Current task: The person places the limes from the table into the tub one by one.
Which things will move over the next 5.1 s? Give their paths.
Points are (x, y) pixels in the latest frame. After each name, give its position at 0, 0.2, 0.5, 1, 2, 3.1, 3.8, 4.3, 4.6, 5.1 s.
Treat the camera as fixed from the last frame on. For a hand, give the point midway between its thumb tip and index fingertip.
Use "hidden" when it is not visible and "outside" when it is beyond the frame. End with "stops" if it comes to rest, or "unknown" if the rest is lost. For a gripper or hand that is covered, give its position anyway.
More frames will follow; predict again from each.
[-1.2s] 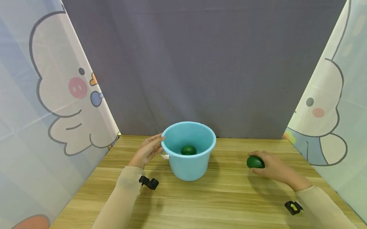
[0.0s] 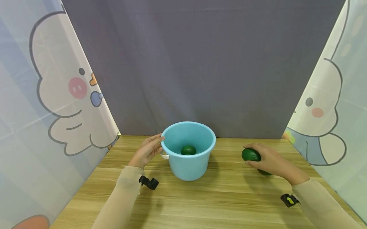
dark green lime: (251, 155) (249, 153) (248, 152) (246, 149) (240, 143) (233, 137) (228, 135) (224, 134) (220, 133) (213, 132)
right hand: (247, 157) (245, 155) (244, 153) (241, 151) (235, 144) (229, 139) (223, 137) (219, 136) (215, 135) (208, 134)

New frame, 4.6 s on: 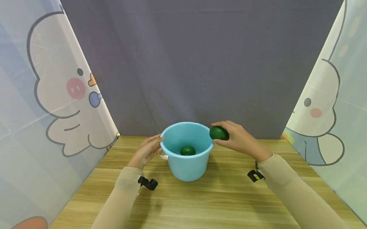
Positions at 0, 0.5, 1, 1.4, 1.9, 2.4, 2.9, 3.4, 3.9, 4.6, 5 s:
dark green lime: (219, 134) (212, 133) (208, 132) (206, 132) (203, 133) (201, 133) (200, 152) stops
right hand: (214, 135) (207, 134) (203, 134) (200, 134) (197, 135) (195, 135) (198, 136) (199, 137) (204, 137) (213, 138) (219, 139)

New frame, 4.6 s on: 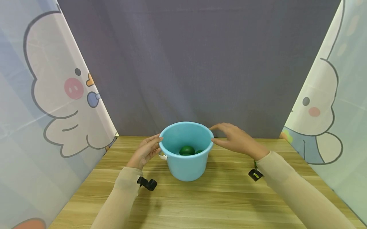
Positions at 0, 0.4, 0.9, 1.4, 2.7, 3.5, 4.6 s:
right hand: (212, 137) (218, 138) (223, 141) (230, 144) (246, 154) (253, 159) (259, 163)

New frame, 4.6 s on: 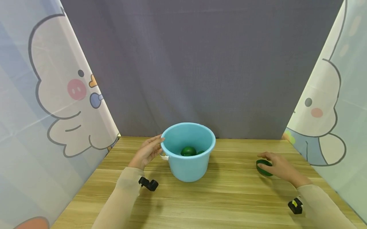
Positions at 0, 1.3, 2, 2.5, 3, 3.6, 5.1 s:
dark green lime: (264, 168) (263, 166) (263, 165) (263, 165) (263, 164) (262, 162) (255, 156)
right hand: (261, 164) (263, 168) (263, 168) (263, 168) (262, 166) (260, 164) (252, 158)

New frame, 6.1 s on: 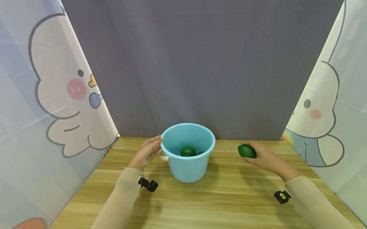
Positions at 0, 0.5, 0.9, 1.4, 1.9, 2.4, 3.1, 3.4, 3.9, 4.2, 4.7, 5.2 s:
dark green lime: (247, 151) (245, 150) (243, 149) (241, 147) (238, 145) (235, 143) (230, 140) (229, 139) (227, 137) (226, 137) (221, 134) (216, 133)
right hand: (245, 153) (243, 152) (241, 151) (238, 149) (235, 146) (231, 144) (227, 142) (225, 141) (223, 139) (222, 139) (216, 136) (212, 135)

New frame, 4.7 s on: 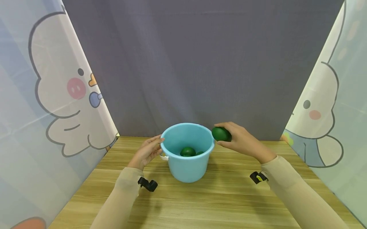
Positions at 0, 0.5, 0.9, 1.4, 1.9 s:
dark green lime: (221, 134) (217, 133) (214, 132) (209, 131) (202, 131)
right hand: (217, 136) (213, 135) (209, 134) (204, 133) (198, 133)

